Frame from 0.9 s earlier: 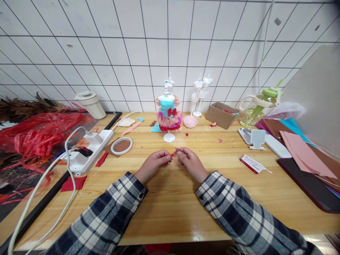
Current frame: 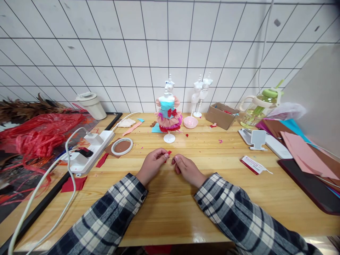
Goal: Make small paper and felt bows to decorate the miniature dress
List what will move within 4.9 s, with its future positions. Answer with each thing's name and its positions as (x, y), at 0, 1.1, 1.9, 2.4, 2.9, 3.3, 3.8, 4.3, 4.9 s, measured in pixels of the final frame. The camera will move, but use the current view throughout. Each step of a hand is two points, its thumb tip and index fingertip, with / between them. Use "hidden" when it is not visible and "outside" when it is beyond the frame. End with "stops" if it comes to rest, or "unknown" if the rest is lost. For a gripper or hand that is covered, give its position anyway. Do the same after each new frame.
small red bow: (169, 152) (172, 155) (172, 155) (171, 155) (170, 157) (172, 159) (172, 161) (172, 160) (173, 156)
left hand: (170, 155)/(168, 158) (172, 157)/(170, 160) (172, 158)/(171, 160) (172, 157)/(171, 160) (172, 156)/(172, 160) (173, 157)/(173, 163) (174, 159)/(173, 164) (173, 158)/(173, 165) (174, 159)/(172, 158)
right hand: (175, 156)/(173, 164) (175, 156)/(175, 165) (174, 156)/(177, 165) (176, 153)/(178, 163) (187, 154)/(184, 145) (175, 157)/(174, 156) (174, 158)/(175, 159) stops

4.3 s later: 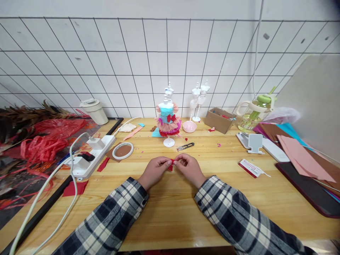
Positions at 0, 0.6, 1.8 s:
left hand: (173, 162)/(173, 168) (174, 163)/(172, 162) (169, 162)/(172, 159)
right hand: (174, 162)/(175, 161) (175, 161)/(176, 162) (170, 169)/(172, 158)

